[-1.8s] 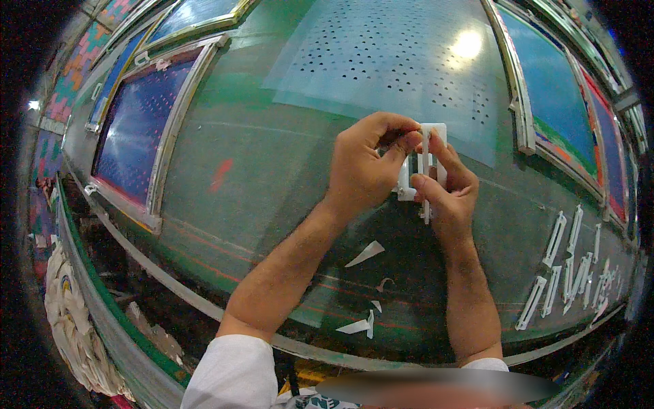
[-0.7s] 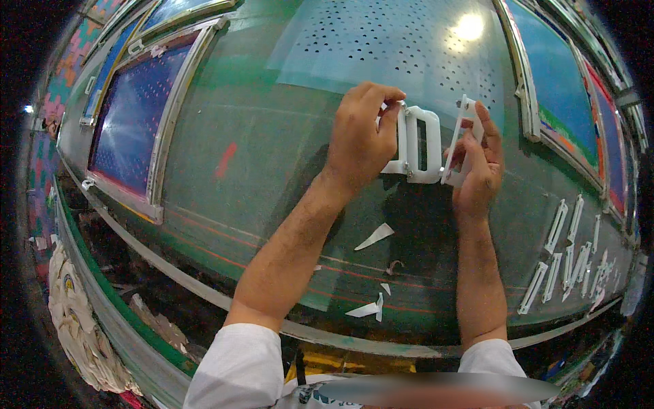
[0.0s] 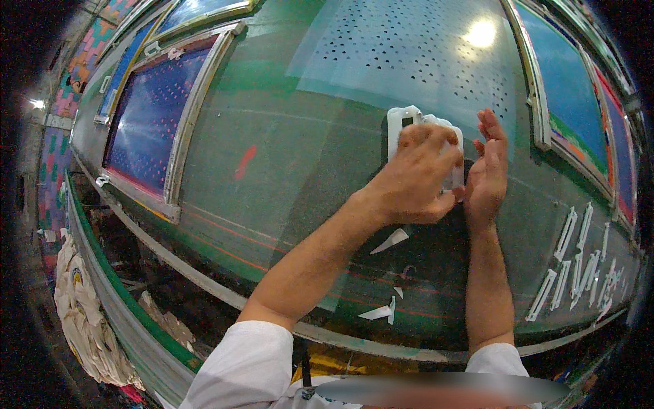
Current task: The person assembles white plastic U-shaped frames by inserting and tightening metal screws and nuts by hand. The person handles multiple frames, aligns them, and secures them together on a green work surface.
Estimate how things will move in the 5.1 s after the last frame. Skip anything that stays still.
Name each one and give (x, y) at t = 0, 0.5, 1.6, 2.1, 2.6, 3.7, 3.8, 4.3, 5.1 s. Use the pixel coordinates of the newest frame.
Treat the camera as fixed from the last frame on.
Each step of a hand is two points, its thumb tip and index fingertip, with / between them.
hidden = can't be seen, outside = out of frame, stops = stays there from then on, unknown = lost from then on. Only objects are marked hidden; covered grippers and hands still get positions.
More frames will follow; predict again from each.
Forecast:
white plastic frame: (450, 158) (443, 163) (378, 157) stops
white plastic frame: (402, 128) (395, 133) (331, 149) stops
white plastic frame: (434, 123) (428, 129) (366, 138) stops
white plastic frame: (565, 233) (565, 233) (547, 211) (472, 173) (470, 179) (472, 180) (476, 181) (469, 178) (468, 179)
left hand: (455, 193)/(458, 160) (442, 199)/(454, 171) (464, 172)/(458, 155) (466, 157)/(471, 123) (466, 151)/(465, 134) (455, 164)/(452, 146) (454, 162)/(447, 136) (445, 161)/(448, 142) (437, 145)/(436, 137)
right hand: (494, 142)/(488, 113) (511, 142)/(494, 122) (547, 189)/(554, 178) (479, 154)/(477, 118) (500, 156)/(451, 140) (495, 159)/(449, 149) (495, 157)/(447, 147) (492, 153)/(441, 151) (485, 157)/(444, 157)

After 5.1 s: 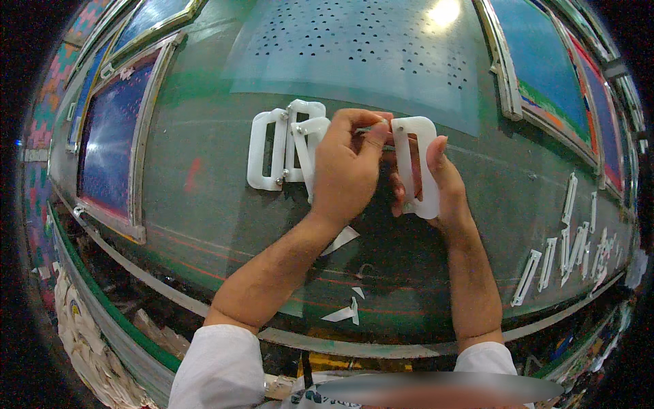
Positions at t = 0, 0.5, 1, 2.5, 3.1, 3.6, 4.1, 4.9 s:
white plastic frame: (416, 167) (417, 173) (473, 147) (449, 127) (445, 122) (444, 122) (450, 122) (448, 129)
left hand: (381, 130)/(380, 121) (383, 125)/(391, 120) (420, 162)/(413, 158) (405, 165)/(402, 149) (409, 165)/(412, 143) (403, 162)/(414, 141) (388, 140)/(409, 142) (412, 154)/(421, 153)
right hand: (438, 137)/(395, 141) (434, 142)/(407, 113) (520, 133)/(482, 93) (448, 139)/(415, 136) (444, 131)/(415, 131) (439, 131)/(409, 132) (449, 136)/(416, 130) (452, 141)/(418, 125)

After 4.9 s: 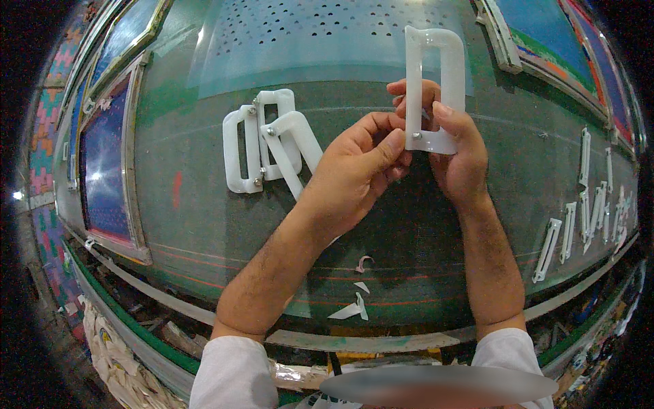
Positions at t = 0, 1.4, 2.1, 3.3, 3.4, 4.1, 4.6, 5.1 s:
white plastic frame: (434, 91) (434, 96) (457, 94) (453, 99) (453, 100) (493, 77) (442, 109) (446, 101)
small metal nut: hidden hidden (352, 109) (374, 106) (382, 104) (432, 91) (432, 91) (388, 135)
left hand: (396, 127)/(408, 124) (389, 118)/(369, 119) (342, 103)/(351, 87) (372, 112)/(379, 93) (369, 112)/(374, 95) (383, 130)/(379, 104) (383, 145)/(381, 114) (382, 146)/(384, 124)
right hand: (441, 105)/(400, 92) (390, 134)/(388, 91) (414, 117)/(416, 85) (419, 135)/(430, 84) (421, 134)/(431, 83) (459, 92)/(480, 46) (416, 147)/(416, 72) (420, 135)/(418, 66)

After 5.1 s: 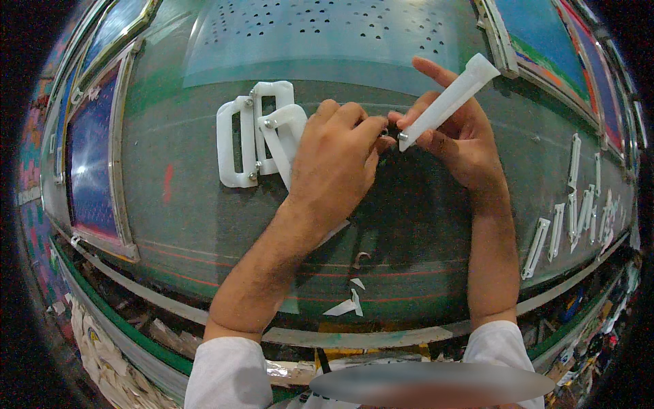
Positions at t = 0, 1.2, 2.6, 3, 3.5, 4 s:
white plastic frame: (449, 102) (448, 90) stops
small metal nut: (386, 132) (394, 122) stops
left hand: (380, 143)/(383, 121) (394, 125)/(388, 115) (394, 123)/(389, 118) (395, 123)/(386, 119) (393, 126)/(391, 114) (388, 127)/(383, 120)

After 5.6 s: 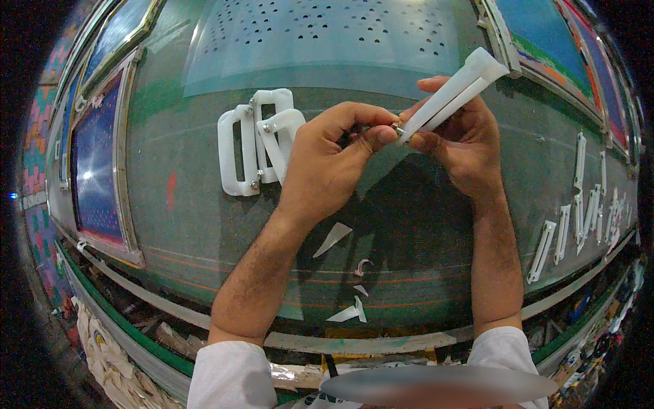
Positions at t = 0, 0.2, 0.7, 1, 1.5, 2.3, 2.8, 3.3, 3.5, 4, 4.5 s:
white plastic frame: (453, 95) (452, 90) (455, 91) (456, 93) (453, 90) (456, 92) (446, 89) (420, 105) (420, 100) (425, 121) (403, 128)
small metal nut: (395, 129) (395, 123) (397, 123) (399, 124) (395, 125) (402, 128) (398, 131) (410, 158) hidden hidden hidden
small metal screw: hidden hidden hidden hidden hidden hidden hidden (324, 117) (333, 104) (321, 97) (364, 108)
left hand: (392, 134)/(391, 123) (390, 130)/(391, 116) (387, 130)/(385, 118) (391, 129)/(384, 122) (387, 135)/(390, 116) (382, 137)/(376, 105) (373, 114)/(370, 90) (321, 81)/(338, 67) (328, 82)/(339, 74) (301, 73)/(336, 82) (354, 95)/(357, 97)
right hand: (412, 142)/(422, 83) (412, 135)/(421, 77) (412, 133)/(421, 77) (412, 136)/(421, 80) (410, 134)/(420, 79) (415, 137)/(425, 83) (412, 140)/(420, 84) (434, 120)/(406, 82) (438, 112)/(411, 76) (438, 95)/(406, 99) (408, 110)/(389, 107)

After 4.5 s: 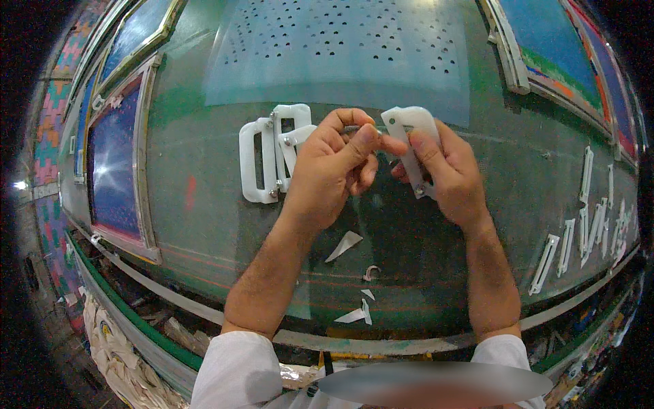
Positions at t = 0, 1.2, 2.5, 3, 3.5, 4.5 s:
white plastic frame: (412, 150) (404, 155) (439, 163) (431, 173) (429, 171) (428, 177)
small metal screw: (376, 132) (381, 140) (428, 134) (416, 147) (413, 143) (416, 151)
left hand: (367, 121)/(370, 121) (393, 143)/(371, 123) (366, 122)/(381, 106) (388, 148)/(390, 125) (388, 153)/(394, 131) (402, 160)/(400, 146)
right hand: (417, 134)/(400, 129) (398, 157)/(391, 125) (440, 139)/(426, 125) (425, 156)/(414, 137) (419, 151)/(412, 137) (419, 159)/(415, 145)

